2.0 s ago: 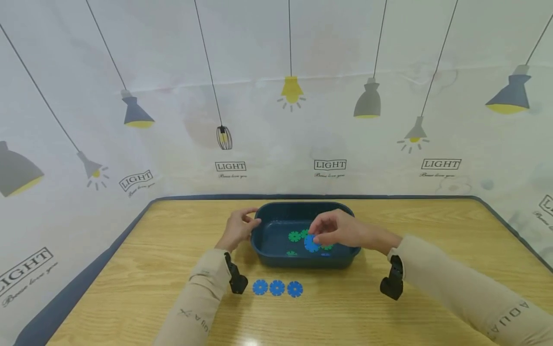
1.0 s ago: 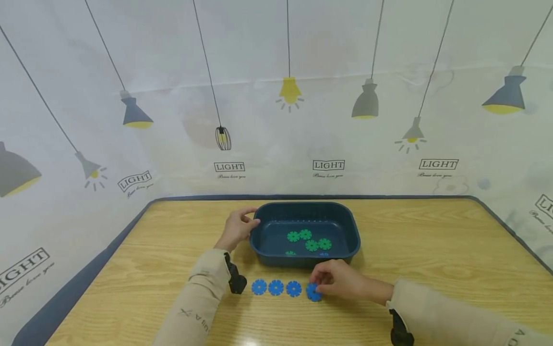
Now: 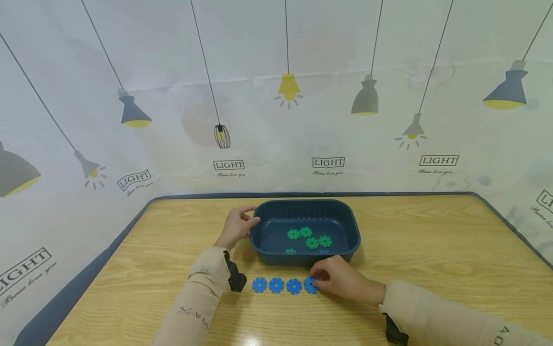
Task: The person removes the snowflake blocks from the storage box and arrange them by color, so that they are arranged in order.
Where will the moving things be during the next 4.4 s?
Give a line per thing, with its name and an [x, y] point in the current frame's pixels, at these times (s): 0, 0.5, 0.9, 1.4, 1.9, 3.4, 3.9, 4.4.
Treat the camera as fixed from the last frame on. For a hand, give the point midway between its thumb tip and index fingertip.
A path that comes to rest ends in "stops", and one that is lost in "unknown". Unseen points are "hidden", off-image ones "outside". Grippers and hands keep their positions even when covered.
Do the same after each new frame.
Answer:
right hand: [310, 276] [311, 275] [314, 271] [318, 232] [313, 226] [311, 245] stops

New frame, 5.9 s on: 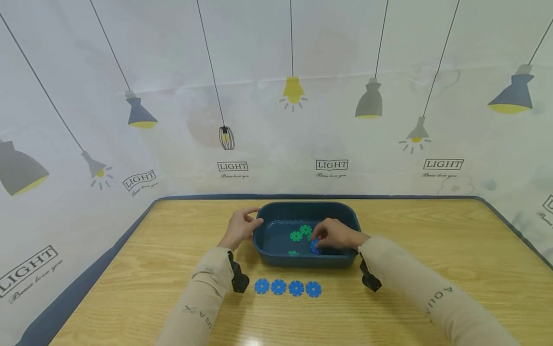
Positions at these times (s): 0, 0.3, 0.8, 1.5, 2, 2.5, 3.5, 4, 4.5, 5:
blue snowflake block: [315, 246] [317, 239] [318, 243] [328, 251] [333, 277] [335, 292] stops
right hand: [313, 241] [314, 233] [316, 236] [326, 244] [330, 268] [330, 282] [328, 280] [329, 280] [326, 246] [326, 225]

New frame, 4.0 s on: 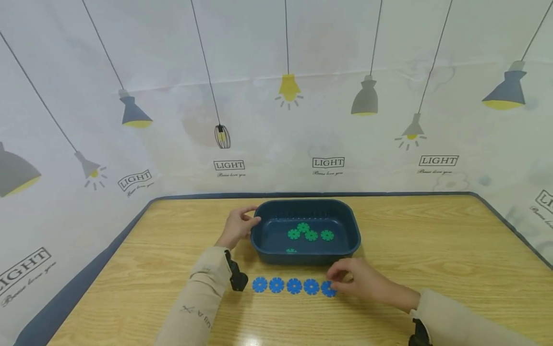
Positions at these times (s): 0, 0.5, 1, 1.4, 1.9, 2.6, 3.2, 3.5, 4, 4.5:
green snowflake block: [327, 235] [327, 235] [327, 235] [327, 235] [327, 235] [327, 236] [325, 237] [316, 241] stops
right hand: [326, 277] [324, 243] [323, 223] [315, 218] [315, 221] [315, 226] [315, 230] [314, 233] [313, 237] [314, 240]

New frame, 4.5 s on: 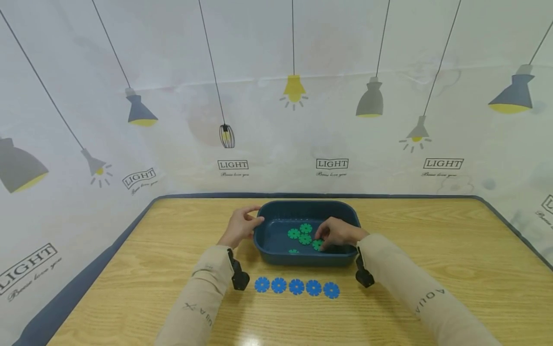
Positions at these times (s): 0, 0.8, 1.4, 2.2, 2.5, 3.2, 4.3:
green snowflake block: [318, 245] [317, 234] [311, 237] [279, 286] [268, 301] [261, 303] [260, 305]
right hand: [317, 241] [318, 227] [311, 230] [278, 277] [270, 289] [261, 292] [268, 279]

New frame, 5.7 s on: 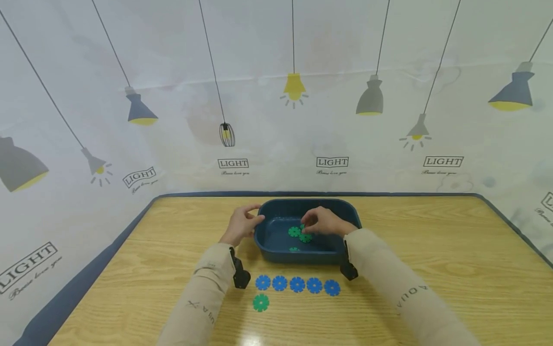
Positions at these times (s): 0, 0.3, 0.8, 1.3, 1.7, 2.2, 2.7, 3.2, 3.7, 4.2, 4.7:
green snowflake block: [305, 237] [304, 238] [305, 237] [305, 238] [306, 238] [312, 230] [305, 228] [295, 239] [289, 275] [283, 297] [282, 301]
right hand: [302, 225] [303, 231] [304, 233] [305, 234] [306, 232] [310, 223] [304, 219] [294, 231] [287, 265] [282, 285] [281, 290]

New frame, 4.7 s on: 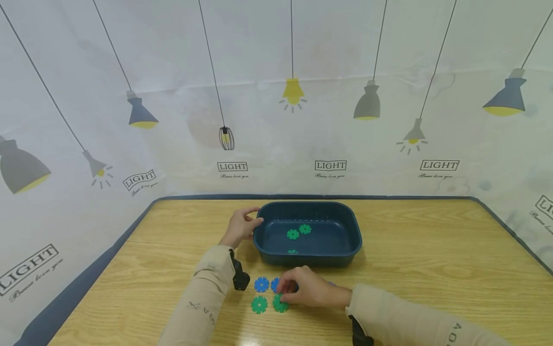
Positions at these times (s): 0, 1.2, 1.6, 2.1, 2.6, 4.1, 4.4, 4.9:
right hand: [280, 292] [278, 291] [281, 279] [291, 239] [299, 219] [302, 231] stops

